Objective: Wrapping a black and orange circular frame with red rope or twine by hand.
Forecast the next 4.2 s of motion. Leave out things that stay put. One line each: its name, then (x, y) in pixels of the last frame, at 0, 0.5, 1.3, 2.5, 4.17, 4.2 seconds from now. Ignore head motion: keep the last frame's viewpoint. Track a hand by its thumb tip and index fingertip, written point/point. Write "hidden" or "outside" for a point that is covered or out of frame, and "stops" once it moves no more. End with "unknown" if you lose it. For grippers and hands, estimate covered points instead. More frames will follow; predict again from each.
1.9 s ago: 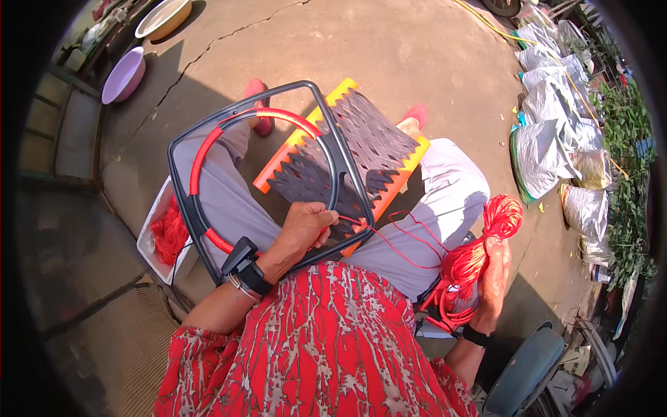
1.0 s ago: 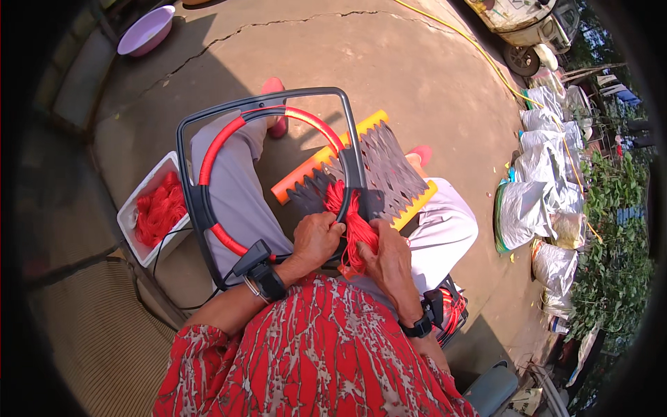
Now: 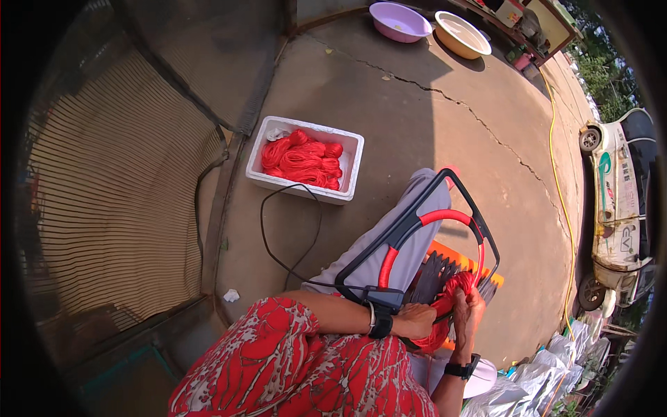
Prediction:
black frame with red-wrapped ring: (425, 250) (419, 239) (441, 264) (441, 260) (445, 264) (446, 263)
bundle of red twine: (446, 302) (453, 281) stops
left hand: (422, 326)/(421, 324) (422, 302)/(411, 303) (422, 287)/(414, 289) (417, 308)/(409, 311) stops
right hand: (460, 287)/(458, 286) (484, 320)/(494, 312) (360, 380)/(357, 376) (443, 363)/(440, 362) (451, 373)/(446, 374) (451, 374)/(447, 375)

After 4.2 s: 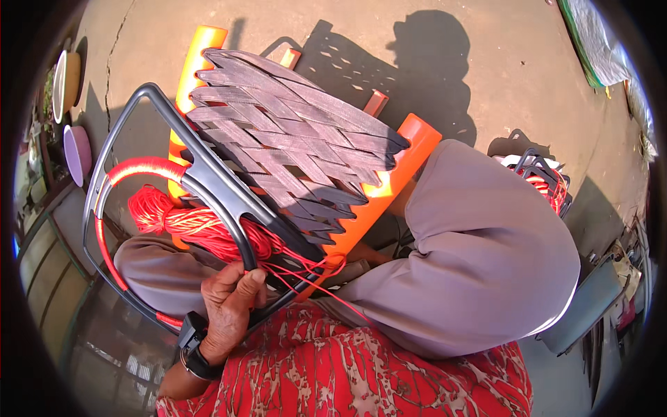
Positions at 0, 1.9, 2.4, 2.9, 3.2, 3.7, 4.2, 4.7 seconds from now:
black frame with red-wrapped ring: (182, 219) (197, 253) (197, 261) (199, 263) (201, 256) (205, 258) (198, 261) (190, 245)
left hand: (260, 270)/(261, 285) (245, 252)/(251, 259) (246, 255)/(250, 265) (253, 259)/(255, 268) (254, 255)/(258, 262) (255, 256)/(256, 265) (253, 257)/(258, 263) (280, 268)/(280, 282)
right hand: (466, 201)/(468, 197) (500, 300)/(498, 297) (499, 272)/(495, 267) (461, 230)/(459, 231) (461, 231)/(459, 228) (459, 229)/(452, 233) (456, 225)/(452, 225) (495, 245)/(493, 237)

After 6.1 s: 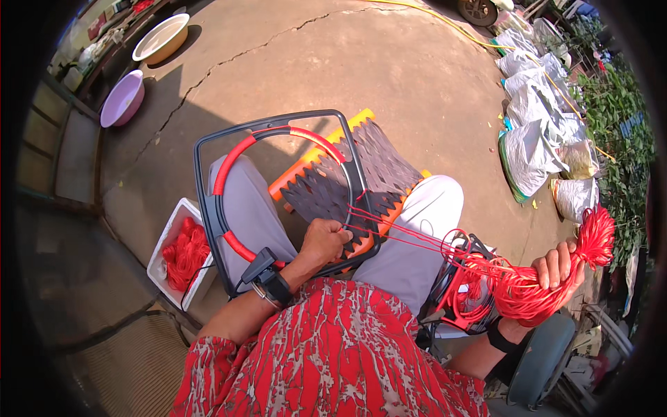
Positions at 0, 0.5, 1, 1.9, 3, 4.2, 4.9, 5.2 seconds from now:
bundle of red twine: (552, 273) (533, 302) (543, 307) (536, 291) (374, 225) (353, 228) (448, 184) (576, 252)
left hand: (350, 234)/(349, 243) (351, 219)/(356, 237) (355, 222)/(357, 237) (341, 201)/(350, 217) (354, 227)/(348, 233) (358, 241)/(353, 250) (355, 240)/(347, 245) (350, 229)/(345, 231)
right hand: (580, 256)/(572, 245) (557, 294)/(551, 285) (573, 304)/(571, 295) (559, 291)/(553, 277) (356, 233)/(364, 219) (342, 221)/(357, 214) (477, 151)/(461, 167) (595, 236)/(586, 235)

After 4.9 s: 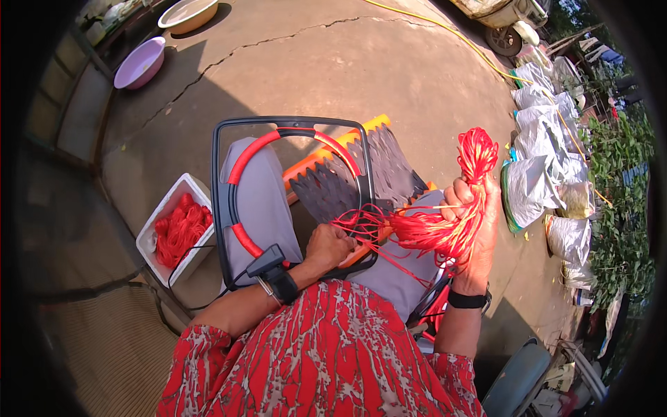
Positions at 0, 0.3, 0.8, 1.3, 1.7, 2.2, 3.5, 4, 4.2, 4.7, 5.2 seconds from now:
black frame with red-wrapped ring: (294, 200) (290, 195) (275, 188) (325, 189) (321, 200) (322, 196) (336, 194) stops
bundle of red twine: (459, 203) (563, 287) (539, 338) (515, 274) (479, 242) (395, 211) (396, 262) (393, 267) stops
left hand: (355, 242)/(346, 246) (353, 231)/(347, 233) (333, 198)/(333, 204) (351, 208)/(349, 222) (351, 247)/(342, 247) (343, 211)/(344, 208) (381, 286)/(393, 267) (383, 294)/(392, 277) (381, 294)/(387, 273) (385, 290)/(392, 279) (380, 290)/(393, 277)
right hand: (491, 177)/(474, 189) (583, 275)/(575, 273) (553, 328)/(553, 334) (547, 259)/(535, 259) (509, 220)/(489, 218) (420, 206)/(396, 200) (402, 248)/(382, 260) (425, 276)/(365, 242) (411, 271)/(374, 266) (432, 257)/(378, 256) (406, 252)/(386, 259)

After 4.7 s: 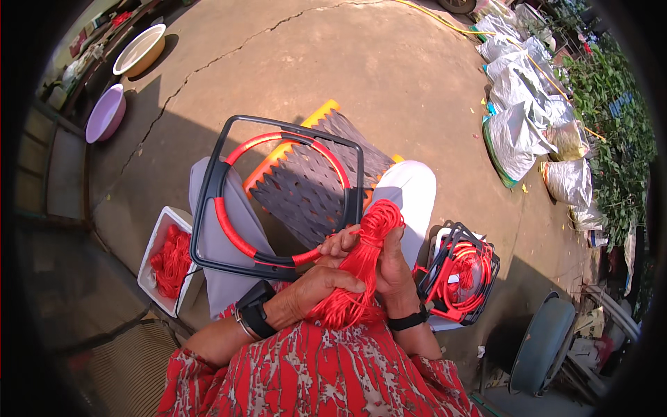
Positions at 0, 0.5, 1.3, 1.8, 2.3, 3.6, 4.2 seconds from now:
black frame with red-wrapped ring: (281, 196) (281, 196) (282, 200) (284, 200) (281, 205) (254, 199) (244, 192)
bundle of red twine: (360, 261) (361, 258) (459, 246) (378, 246) (369, 249) (550, 201) (558, 225)
left hand: (361, 281)/(367, 268) (356, 281)/(370, 265) (318, 228)/(320, 228) (328, 238)/(326, 251) (329, 240)/(331, 251) (307, 228)/(307, 241) (298, 215)/(295, 229)
right hand: (398, 237)/(341, 248) (366, 238)/(351, 250) (466, 233)/(460, 236) (362, 245)/(363, 248) (348, 251)/(350, 256) (599, 174)/(581, 167) (610, 204)/(590, 190)

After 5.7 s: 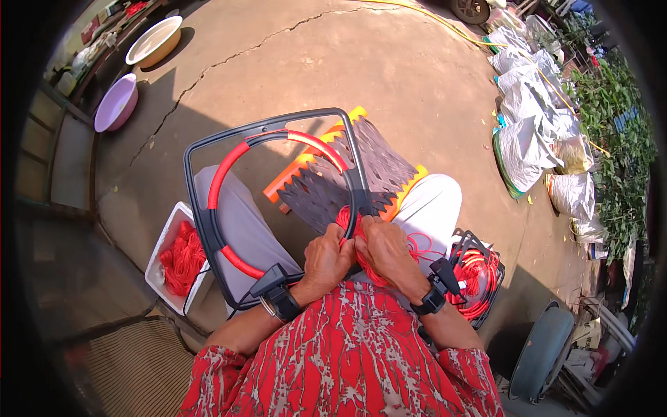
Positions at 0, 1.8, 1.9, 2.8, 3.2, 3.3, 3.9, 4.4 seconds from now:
bundle of red twine: (363, 242) (325, 172) (342, 170) (415, 211) (476, 212) (521, 226) (415, 223) (416, 240)
left hand: (351, 241)/(339, 238) (346, 245)/(336, 241) (344, 244)/(334, 241) (337, 236)/(324, 237) (337, 233)/(324, 233) (337, 231)/(325, 232) (340, 228)/(329, 229) (342, 218)/(345, 227)
right hand: (359, 244)/(369, 236) (337, 168)/(335, 168) (359, 156)/(351, 160) (413, 217)/(417, 204) (471, 210)/(476, 201) (529, 218)/(533, 211) (412, 221)/(415, 208) (410, 238)/(405, 224)

